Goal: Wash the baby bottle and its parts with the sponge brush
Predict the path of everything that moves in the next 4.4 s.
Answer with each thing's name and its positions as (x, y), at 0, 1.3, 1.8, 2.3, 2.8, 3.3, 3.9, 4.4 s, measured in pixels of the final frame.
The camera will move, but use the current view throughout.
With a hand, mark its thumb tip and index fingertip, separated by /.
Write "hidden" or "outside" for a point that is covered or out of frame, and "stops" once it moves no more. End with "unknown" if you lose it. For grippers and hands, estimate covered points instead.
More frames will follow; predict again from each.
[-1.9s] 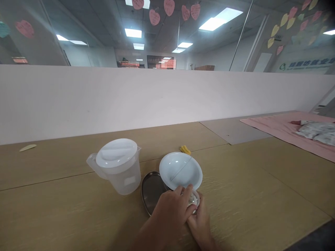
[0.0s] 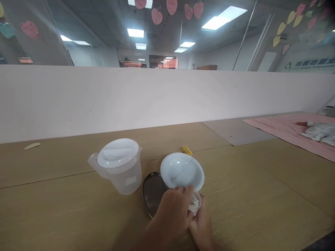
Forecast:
clear bottle cap: (194, 202) (198, 204) (204, 196) hidden hidden hidden (185, 166) (185, 166)
left hand: (191, 214)/(194, 199) (192, 215)/(201, 197) (200, 210)/(204, 186) (174, 180)/(184, 174) (173, 189)/(185, 178) (174, 189)/(185, 178) (184, 192)/(192, 185) (194, 209)/(193, 186)
right hand: (187, 208)/(191, 198) (186, 207)/(193, 191) (187, 207)/(197, 191) (183, 208)/(197, 193) (183, 208)/(197, 192) (182, 208)/(197, 191) (182, 207)/(195, 191) (180, 209)/(193, 191)

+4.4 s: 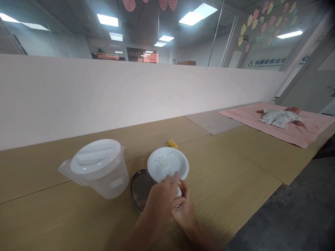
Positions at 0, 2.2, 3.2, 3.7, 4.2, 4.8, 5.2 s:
baby bottle with white handles: (177, 197) (169, 201) stops
white screw ring: (178, 192) (120, 187) (155, 151) (165, 151) (181, 197) hidden hidden
clear silicone nipple: hidden (121, 179) (150, 149) (161, 151) hidden hidden hidden
left hand: (180, 199)/(179, 177) (115, 180)/(129, 170) (150, 148)/(152, 145) (163, 150)/(167, 147) unknown
right hand: (168, 202)/(179, 182) (177, 183)/(178, 172) (160, 172)/(153, 155) (157, 159)/(156, 131) (168, 175)/(171, 161) (176, 161)/(178, 165) (174, 165)/(176, 170)

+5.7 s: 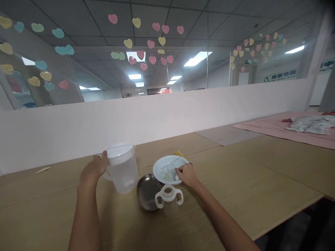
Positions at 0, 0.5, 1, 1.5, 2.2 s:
clear plastic pitcher with white lid: (122, 168) (133, 164) (144, 160) (128, 157) (135, 158)
right hand: (176, 168)/(178, 175) (178, 167)/(179, 173) (179, 166)/(180, 173) (186, 166)/(182, 175) (177, 181)/(180, 192)

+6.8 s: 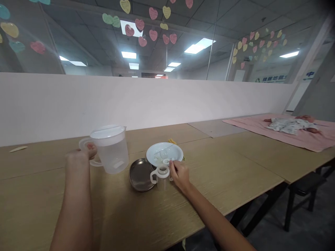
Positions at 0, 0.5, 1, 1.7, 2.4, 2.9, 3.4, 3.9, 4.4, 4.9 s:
weighted straw with round disc: hidden hidden hidden hidden hidden hidden hidden hidden (148, 134) (150, 125)
yellow sponge brush with green handle: (172, 141) (172, 141) (172, 141) (175, 142) (182, 134) (184, 126) (184, 130) (164, 148) (162, 142) (165, 141)
right hand: (171, 162)/(172, 172) (189, 154)/(187, 154) (181, 158)/(180, 158) (188, 151)/(185, 152) (189, 148)/(190, 147) (189, 152)/(189, 147) (192, 146)/(187, 149) (183, 146)/(186, 154) stops

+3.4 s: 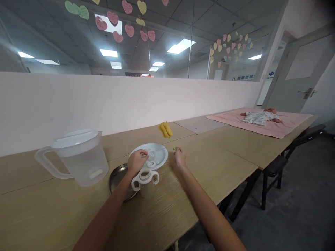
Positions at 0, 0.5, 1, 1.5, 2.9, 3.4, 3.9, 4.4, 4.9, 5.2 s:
weighted straw with round disc: hidden hidden (128, 138) (127, 129) (122, 131) (128, 132) (132, 133) (130, 137) (117, 140) (119, 139)
yellow sponge brush with green handle: (166, 130) (146, 151) (144, 145) (147, 145) (143, 146) (141, 148) (141, 149) (142, 147) stops
left hand: (147, 156)/(147, 155) (145, 155)/(144, 149) (133, 140)/(135, 137) (133, 132)/(134, 128) (129, 133)/(124, 132) (134, 136)/(127, 133) (138, 137)/(129, 128) (129, 141)/(130, 132) (118, 143)/(119, 135) (124, 143)/(118, 137)
right hand: (176, 146)/(172, 150) (167, 148)/(171, 155) (165, 149)/(168, 157) (166, 149)/(170, 157) (163, 151)/(167, 157) (162, 152)/(167, 158) (162, 152)/(166, 158) (164, 151)/(168, 158) stops

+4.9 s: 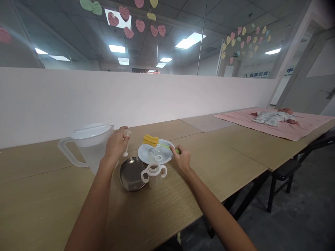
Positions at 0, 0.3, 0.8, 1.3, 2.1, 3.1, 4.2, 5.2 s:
weighted straw with round disc: (127, 133) (129, 133) (124, 134) (124, 130) (130, 133) (132, 136) (132, 149) (132, 166)
left hand: (129, 137)/(129, 129) (134, 137)/(129, 131) (130, 137)/(131, 137) (126, 135)/(131, 129) (134, 136)/(136, 129) (135, 135)/(137, 132) (135, 151)/(137, 149) (140, 162)/(136, 167)

